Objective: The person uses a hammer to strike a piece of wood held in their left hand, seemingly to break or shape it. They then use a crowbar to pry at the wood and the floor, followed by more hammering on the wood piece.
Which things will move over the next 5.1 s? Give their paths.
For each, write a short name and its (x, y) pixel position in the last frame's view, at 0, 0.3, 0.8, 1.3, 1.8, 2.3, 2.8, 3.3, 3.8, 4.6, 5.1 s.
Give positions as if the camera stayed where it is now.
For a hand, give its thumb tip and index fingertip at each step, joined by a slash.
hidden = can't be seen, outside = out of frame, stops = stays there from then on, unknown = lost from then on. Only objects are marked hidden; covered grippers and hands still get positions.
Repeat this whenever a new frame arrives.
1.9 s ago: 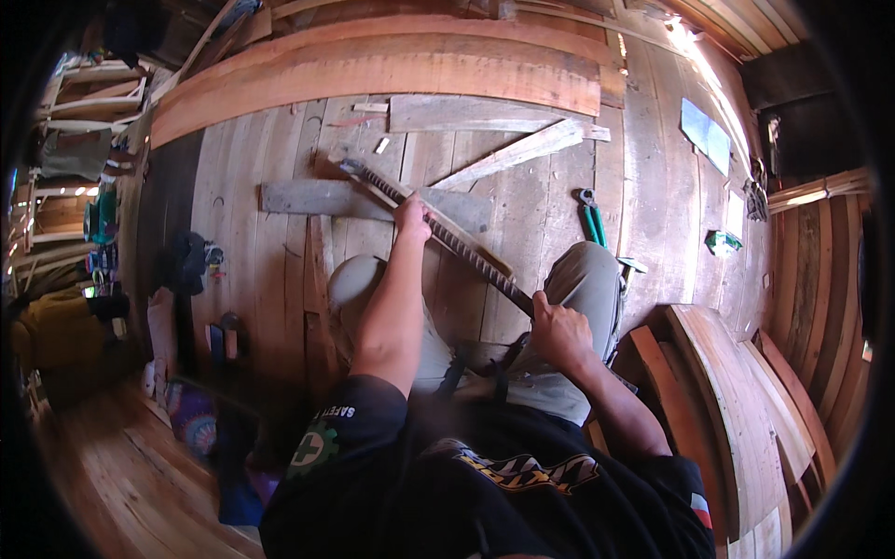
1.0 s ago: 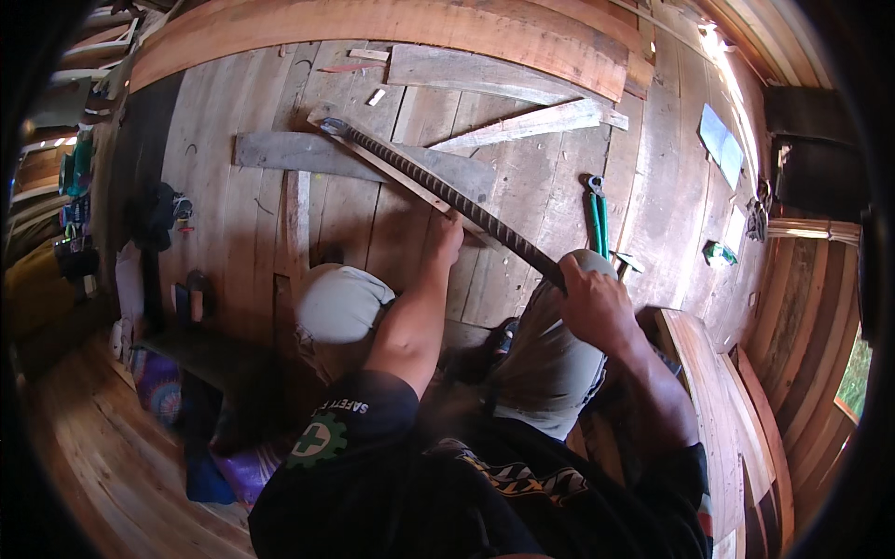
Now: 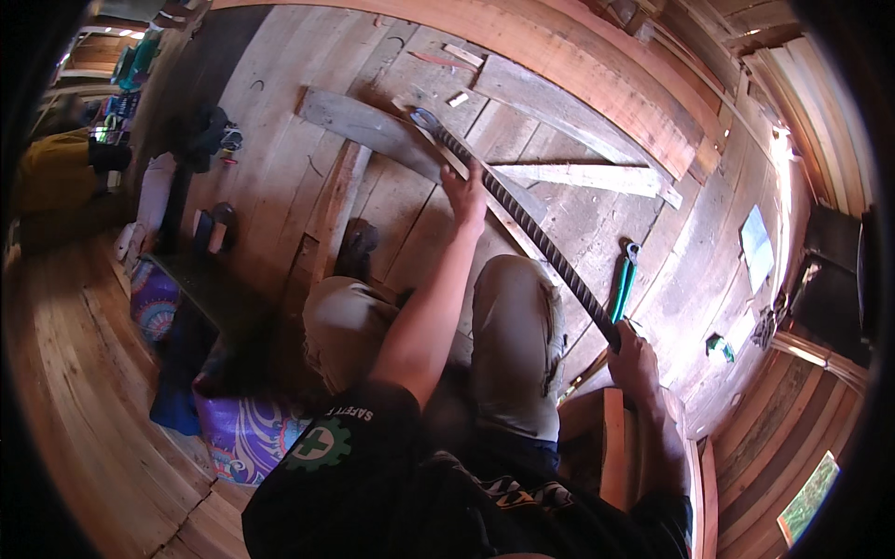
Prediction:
short wooden batten with nails: (482, 196) (494, 186) (490, 190) (497, 189) (492, 184) (493, 186) (500, 179) (496, 180) (497, 178) stops
left hand: (471, 164)/(444, 165) (477, 167)/(454, 161) (482, 170)/(443, 158) (492, 166)/(450, 149) (490, 169)/(454, 149) (483, 170)/(449, 149) (494, 156)/(456, 137) (500, 160)/(453, 143) stops
right hand: (614, 346)/(617, 331) (600, 353)/(603, 338) (595, 355)/(597, 343) (596, 351)/(595, 341) (586, 353)/(586, 347) (566, 344)/(581, 350) (573, 341)/(577, 347) (570, 343)/(574, 347) (560, 342)/(565, 347) (551, 338)/(555, 341) (550, 337)/(554, 339)

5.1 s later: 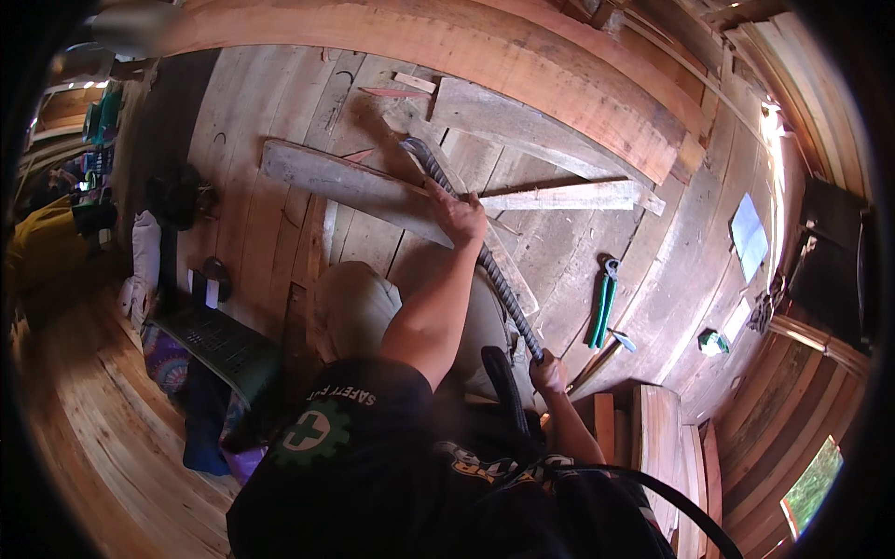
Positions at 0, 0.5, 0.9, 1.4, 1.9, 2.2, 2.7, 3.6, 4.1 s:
ribbed steel crowbar: (482, 252) (481, 247) (482, 246) (485, 241) (490, 251) (503, 268) (513, 278) (475, 221) (414, 183)
short wooden batten with nails: (473, 210) (472, 208) (466, 201) (471, 220) (464, 212) (434, 204) (443, 241) (452, 264) (445, 282)
left hand: (472, 195)/(425, 180) (472, 193)/(425, 178) (472, 194)/(426, 179) (466, 222)/(431, 189) (476, 250)/(479, 232) (470, 261)/(466, 240) (469, 278)/(458, 258) (448, 242)/(426, 238) (422, 184)/(413, 209)
right hand: (536, 358)/(541, 359) (536, 354)/(540, 356) (535, 351)/(539, 349) (545, 343)/(551, 346) (565, 338)/(571, 335) (584, 317)/(591, 318) (601, 303)/(611, 297) (631, 308)/(648, 297) (572, 385)/(586, 387)

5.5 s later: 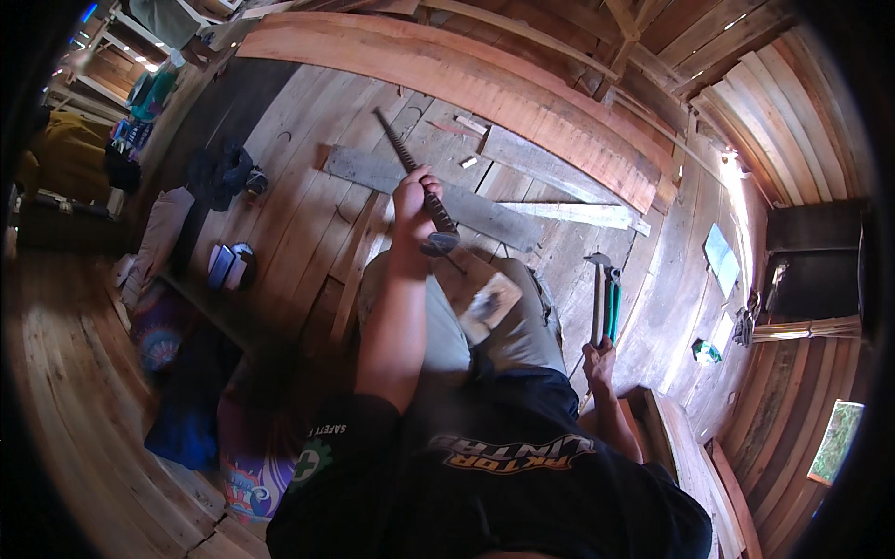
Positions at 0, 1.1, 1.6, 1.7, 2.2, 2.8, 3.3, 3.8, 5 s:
ribbed steel crowbar: (417, 179) (420, 158) (416, 150) (414, 148) (405, 166) (403, 177) stops
short wooden batten with nails: (478, 296) (504, 229) (498, 240) (488, 239) (467, 239) (460, 227) (448, 218) (445, 224) (436, 254)
wooden-handled hammer: (598, 305) (485, 171) (496, 188) (524, 205) (570, 239) (553, 197) (550, 192) (568, 245) (535, 298)
left hand: (427, 165)/(424, 169) (436, 152)/(430, 158) (437, 147)/(430, 152) (437, 146)/(429, 150) (429, 168)/(417, 171) (421, 175)/(413, 178) (414, 166)/(421, 172) (407, 157)/(425, 159) (404, 161)/(424, 179)
right hand: (588, 345)/(593, 350) (592, 232)/(613, 209) (585, 258)/(594, 250) (576, 270)/(586, 255) (550, 271)/(549, 272) (537, 259)/(537, 252) (557, 253)/(552, 251) (561, 267)/(559, 267) (578, 341)/(590, 332)

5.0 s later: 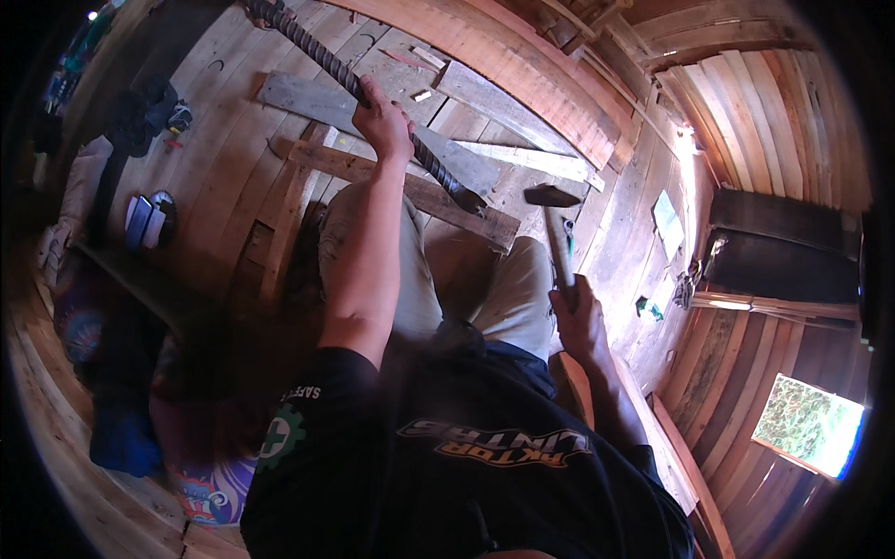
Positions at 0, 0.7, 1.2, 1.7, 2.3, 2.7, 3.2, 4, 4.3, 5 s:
ribbed steel crowbar: (366, 95) (344, 101) (342, 103) (352, 102) (344, 93) (349, 97) (357, 110) (374, 128) (373, 132) (377, 138)
short wooden batten with nails: (410, 189) (410, 183) (418, 179) (429, 181) (411, 176) stops
wooden-handled hammer: (559, 252) (596, 216) (554, 243) (587, 257) (659, 215) (543, 285) (570, 286) (562, 321) stops
left hand: (366, 79)/(387, 102) (345, 90)/(383, 99) (342, 97)/(373, 103) (352, 92)/(381, 97) (344, 83)/(373, 99) (351, 89)/(378, 106) (353, 95)/(377, 108) (374, 111)/(382, 125) (379, 112)/(381, 127) (384, 120)/(382, 131)
right hand: (554, 296)/(565, 286) (597, 278)/(597, 261) (568, 287)/(577, 274) (587, 294)/(594, 286) (633, 269)/(632, 255) (552, 322)/(563, 311) (566, 314)/(574, 315) (562, 298)/(571, 293) (516, 217)/(523, 187) (549, 156)/(543, 157)

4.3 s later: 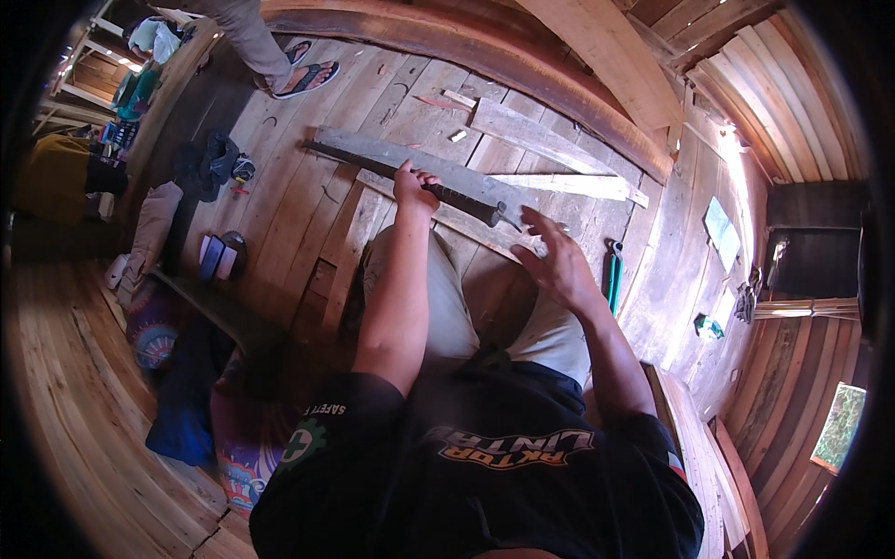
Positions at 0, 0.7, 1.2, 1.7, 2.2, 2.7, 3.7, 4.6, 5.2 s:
ribbed steel crowbar: (406, 177) (409, 183) (355, 203) (369, 195) (388, 181) (407, 167) (346, 144) (352, 149) (396, 173)
short wooden batten with nails: (447, 217) (447, 217) (447, 212) (469, 207) (587, 270) (602, 273) (544, 307) (562, 297) (584, 315)
left hand: (409, 159)/(411, 172) (415, 166)/(413, 176) (360, 187)/(354, 202) (376, 181)/(373, 195) (390, 161)/(396, 158) (409, 151)/(413, 160) (376, 134)/(376, 154) (384, 138)/(386, 155) (409, 176)/(433, 192)
right hand: (525, 244)/(528, 215) (566, 181)/(562, 183) (486, 261)/(492, 235) (502, 237)/(502, 225) (632, 384)/(642, 363) (630, 406)/(652, 392) (644, 406)/(615, 379) (621, 359)/(631, 339) (648, 387)/(667, 356)

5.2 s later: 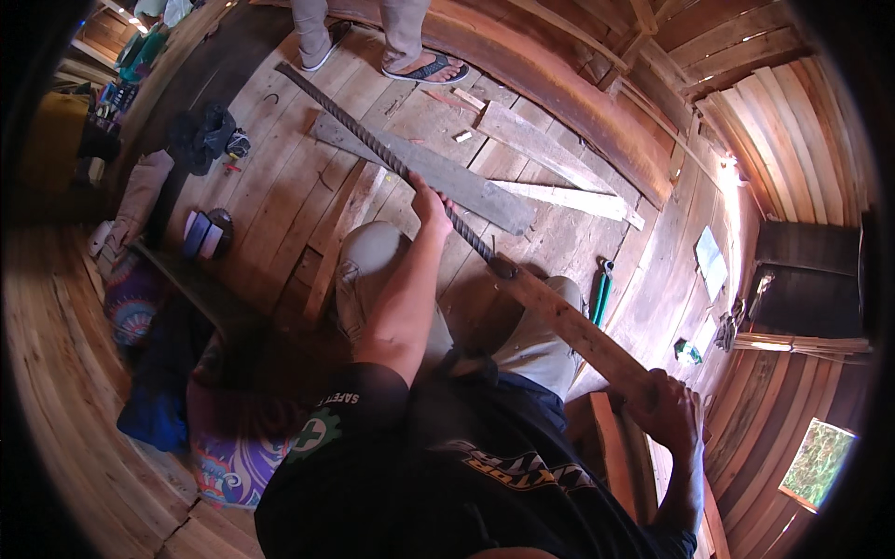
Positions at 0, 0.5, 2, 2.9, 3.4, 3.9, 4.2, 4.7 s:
ribbed steel crowbar: (399, 168) (412, 221) (400, 230) (406, 224) (411, 230) (406, 231) (402, 233) (399, 247)
short wooden batten with nails: (587, 340) (614, 340) (611, 282) (606, 283) (609, 280) (600, 286) stops
left hand: (411, 173)/(433, 192) (424, 224)/(452, 231) (422, 231)/(427, 240) (429, 224)/(434, 233) (442, 228)/(447, 237) (437, 233)/(444, 240) (426, 230)/(425, 241) (347, 200)/(323, 202)
right hand: (633, 409)/(654, 380) (649, 394)/(669, 359) (663, 324)/(669, 293) (656, 327)/(666, 291) (667, 308)/(675, 290) (654, 312)/(662, 296) (653, 302)/(659, 292) (653, 314)/(655, 287)

